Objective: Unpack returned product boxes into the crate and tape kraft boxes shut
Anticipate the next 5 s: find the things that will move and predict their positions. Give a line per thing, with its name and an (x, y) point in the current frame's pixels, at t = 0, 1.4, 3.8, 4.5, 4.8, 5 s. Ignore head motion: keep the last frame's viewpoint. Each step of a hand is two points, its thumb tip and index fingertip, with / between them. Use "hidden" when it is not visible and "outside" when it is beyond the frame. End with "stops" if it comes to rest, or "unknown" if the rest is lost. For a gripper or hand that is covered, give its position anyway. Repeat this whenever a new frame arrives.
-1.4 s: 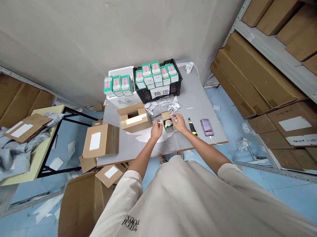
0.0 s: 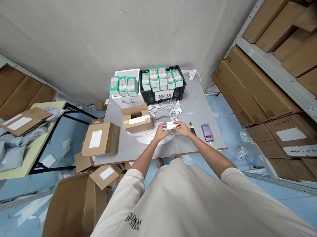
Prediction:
green and white product box: (171, 128) (168, 131) (170, 75) (169, 71) stops
left hand: (169, 130)/(167, 124) (163, 132)/(162, 127) (174, 87)/(168, 79) (174, 89)/(173, 80) (171, 93)/(171, 86) (165, 99)/(165, 93)

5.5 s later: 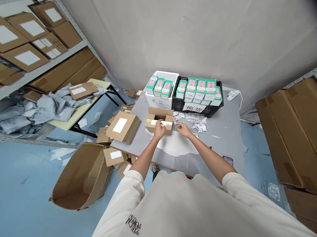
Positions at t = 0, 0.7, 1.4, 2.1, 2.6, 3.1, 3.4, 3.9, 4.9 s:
open kraft box with raised flaps: (159, 122) (153, 121) (141, 121) (52, 113) outside outside outside hidden hidden
taped kraft box with white label: (123, 127) (123, 127) (123, 127) (123, 127) (123, 128) (124, 128) (132, 127) (164, 136) (176, 143)
left hand: (164, 127)/(163, 120) (148, 129)/(147, 125) (141, 127)/(140, 123) (89, 123)/(86, 120) (96, 129)/(95, 124) (106, 134)/(105, 131) (111, 132)/(111, 127) (148, 133)/(149, 127) (167, 136)/(163, 127)
right hand: (176, 128)/(175, 126) (167, 132)/(168, 128) (165, 128)/(165, 124) (111, 116)/(111, 111) (118, 118)/(118, 114) (126, 121)/(128, 116) (136, 122)/(138, 118) (174, 140)/(175, 135) (188, 141)/(192, 135)

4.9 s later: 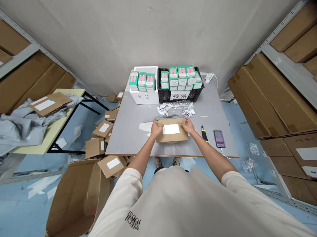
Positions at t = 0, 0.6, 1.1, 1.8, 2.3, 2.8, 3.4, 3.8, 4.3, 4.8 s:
taped kraft box with white label: (171, 130) (173, 123) (172, 123) (173, 121) (173, 125) (173, 126) (174, 123) (173, 126) (174, 125) (157, 121)
left hand: (162, 125)/(156, 118) (161, 125)/(157, 120) (163, 124)/(160, 117) (163, 118)/(159, 113) (161, 126)/(158, 121) (163, 122)/(158, 115) (161, 121)/(157, 118) (161, 130)/(159, 124) (173, 135)/(170, 125) (162, 122)/(164, 118)
right hand: (182, 124)/(184, 118) (185, 124)/(189, 122) (183, 123)/(189, 118) (183, 118)/(188, 113) (184, 127)/(187, 122) (182, 121)/(186, 115) (188, 120)/(191, 119) (186, 128)/(188, 126) (186, 127)/(188, 125) (167, 121)/(167, 114)

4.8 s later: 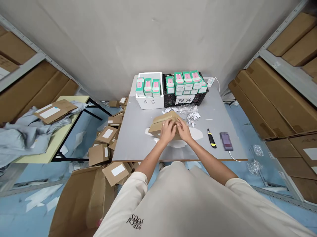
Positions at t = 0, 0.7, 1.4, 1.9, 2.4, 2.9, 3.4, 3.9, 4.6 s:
taped kraft box with white label: (166, 125) (170, 127) (182, 125) (164, 125) (161, 130) (177, 129) (181, 128) stops
black and yellow utility knife: (212, 139) (212, 139) (212, 139) (212, 139) (212, 139) (212, 139) (210, 135) (209, 136) (195, 123)
left hand: (173, 127)/(174, 122) (164, 127)/(162, 121) (188, 133)/(189, 127) (163, 131)/(164, 125) (151, 136)/(150, 130) (166, 137)/(167, 131) (178, 137)/(178, 132) (179, 136)/(178, 131) (173, 136)/(173, 131)
right hand: (178, 125)/(177, 118) (180, 126)/(181, 118) (197, 124)/(192, 125) (171, 126)/(169, 124) (173, 133)/(173, 128) (192, 135)/(191, 132) (211, 139)/(210, 136) (212, 140)/(213, 138) (198, 124)/(196, 123)

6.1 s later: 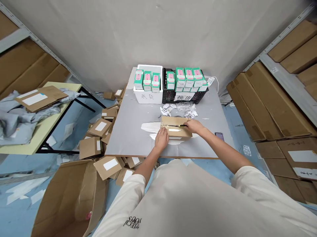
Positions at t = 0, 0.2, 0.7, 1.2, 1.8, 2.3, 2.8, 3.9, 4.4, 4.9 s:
black and yellow utility knife: (184, 126) (193, 126) (209, 127) (206, 128) (198, 129) (200, 133) (201, 136) (198, 132) (204, 124) (187, 121)
left hand: (168, 135)/(169, 128) (169, 135)/(169, 128) (177, 134)/(178, 128) (187, 137)/(187, 127) (183, 140)/(183, 129) (183, 140)/(183, 129) (183, 139)/(183, 129) (179, 127)/(180, 118) (180, 127)/(179, 119) (175, 137)/(174, 127)
right hand: (185, 127)/(185, 127) (193, 128)/(193, 128) (210, 130)/(209, 130) (207, 130)/(205, 130) (199, 132)/(200, 133) (200, 134)/(201, 137) (199, 136)/(199, 138) (199, 135)/(196, 130) (204, 127)/(203, 122) (187, 124)/(186, 120)

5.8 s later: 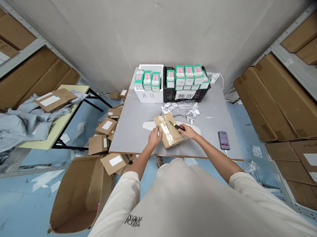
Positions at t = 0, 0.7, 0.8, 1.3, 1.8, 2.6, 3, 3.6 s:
black and yellow utility knife: (179, 127) (185, 120) (183, 121) (184, 129) (190, 126) (190, 129) (194, 134) (190, 131)
left hand: (161, 132)/(159, 126) (179, 135)/(175, 123) (177, 137)/(177, 125) (171, 138)/(176, 127) (177, 140)/(175, 128) (176, 140)/(175, 128) (178, 136)/(176, 125) (171, 127)/(172, 118)
right hand: (179, 130)/(179, 128) (183, 123)/(184, 122) (183, 123)/(184, 122) (182, 130)/(184, 130) (192, 130)/(191, 129) (191, 130)/(192, 132) (192, 134)/(193, 136) (191, 133)/(188, 130)

